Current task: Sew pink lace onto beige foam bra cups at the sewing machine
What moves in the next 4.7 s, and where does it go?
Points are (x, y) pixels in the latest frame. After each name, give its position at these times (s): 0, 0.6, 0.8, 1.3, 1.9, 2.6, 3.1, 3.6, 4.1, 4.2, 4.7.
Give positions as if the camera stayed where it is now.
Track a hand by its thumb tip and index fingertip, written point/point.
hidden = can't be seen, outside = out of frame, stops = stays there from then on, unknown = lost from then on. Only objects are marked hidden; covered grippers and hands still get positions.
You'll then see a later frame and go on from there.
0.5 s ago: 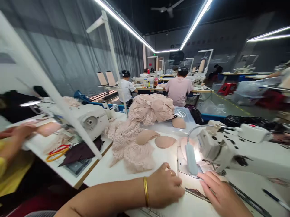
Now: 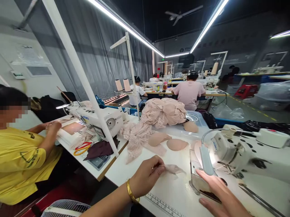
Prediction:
pink lace piece: (172, 169) (184, 202) (191, 201) (191, 201) (191, 201) (183, 157) (181, 158) (180, 159) (204, 181) (204, 181) (201, 180)
beige foam bra cup: (177, 145) (177, 145) (177, 145) (176, 145) (190, 174) (196, 176) (206, 188) (206, 188) (201, 181) stops
left hand: (163, 167)/(162, 170) (174, 171)/(167, 174) (173, 156)/(172, 149) (173, 139)/(175, 141) (194, 201)/(201, 179) (195, 182)/(194, 182) (197, 180)/(195, 181) (202, 180)/(199, 181) (202, 176)/(200, 174) (201, 174)/(199, 172) (199, 171)/(197, 170)
right hand: (196, 199)/(193, 173) (205, 180)/(200, 184) (200, 172)/(200, 185) (205, 172)/(201, 179) (204, 200)/(200, 190) (212, 183)/(201, 181) (221, 185)/(209, 183) (221, 186)/(208, 182) (220, 183)/(206, 175) (219, 183)/(206, 174) (221, 184)/(210, 182)

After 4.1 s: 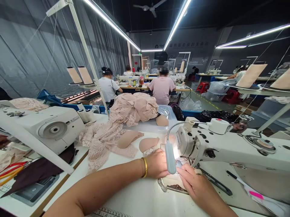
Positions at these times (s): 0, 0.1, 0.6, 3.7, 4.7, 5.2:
pink lace piece: (171, 179) (171, 179) (169, 178) (138, 166) stops
beige foam bra cup: (171, 175) (171, 174) (170, 174) (149, 172) stops
right hand: (185, 176)/(174, 170) (184, 176)/(174, 169) (185, 177)/(177, 177) unknown

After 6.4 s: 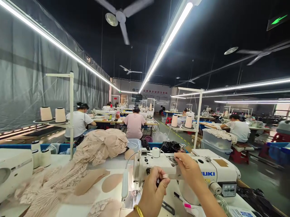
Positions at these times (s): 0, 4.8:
right hand: (178, 158)/(175, 157) (170, 156)/(173, 156)

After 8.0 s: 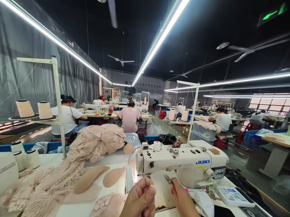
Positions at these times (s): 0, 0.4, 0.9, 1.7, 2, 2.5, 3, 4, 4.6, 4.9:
black thread snips: (168, 179) (177, 156) outside outside outside outside outside outside outside outside
small thread bobbin: (152, 186) (153, 192) outside outside outside outside outside outside outside outside
left hand: (153, 187)/(152, 192) (154, 194)/(153, 198) outside outside outside outside outside outside outside outside
right hand: (173, 183)/(170, 185) (178, 157)/(179, 162) outside outside outside outside outside outside outside outside

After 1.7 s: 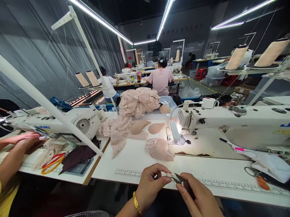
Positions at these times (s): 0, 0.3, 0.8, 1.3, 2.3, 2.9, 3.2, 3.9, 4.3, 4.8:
black thread snips: (182, 182) (182, 183) (181, 184) (178, 185) (179, 178) (181, 186) (181, 186) (183, 187) stops
small thread bobbin: (169, 175) (170, 176) (172, 179) (172, 181) (175, 183) (173, 181) (175, 181) stops
left hand: (172, 178)/(170, 176) (173, 180)/(171, 178) (173, 180)/(174, 180) (173, 184)/(173, 184) (172, 182)/(176, 183) (170, 181)/(175, 181) (167, 180)/(176, 180) (176, 185)/(180, 183) (169, 180)/(178, 179) (170, 185)/(180, 181)
right hand: (180, 186)/(178, 181) (180, 188)/(177, 181) (179, 187)/(177, 182) (179, 189)/(175, 193) (181, 183)/(180, 192) (179, 189)/(176, 188) (179, 188)/(176, 190) (182, 190)/(177, 190) (182, 191)/(177, 187) (183, 192)/(177, 184)

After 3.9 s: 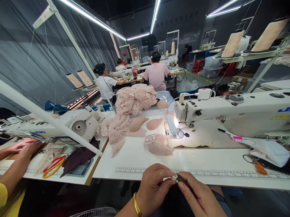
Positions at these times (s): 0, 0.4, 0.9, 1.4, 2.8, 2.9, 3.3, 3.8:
black thread snips: (182, 180) (183, 181) (182, 180) (178, 181) (181, 179) (183, 179) (179, 180) (177, 184)
left hand: (174, 179)/(177, 177) (167, 175)/(175, 174) (168, 179)/(177, 175) (168, 179)/(173, 178) (171, 179)/(170, 175) (172, 179)/(170, 176) (171, 179)/(171, 174) (171, 182)/(171, 179)
right hand: (180, 183)/(175, 183) (180, 184)/(175, 180) (181, 185)/(175, 177) (179, 186)/(175, 188) (180, 182)/(178, 184) (181, 183)/(180, 186) (182, 185)/(179, 183) (179, 188)/(176, 190)

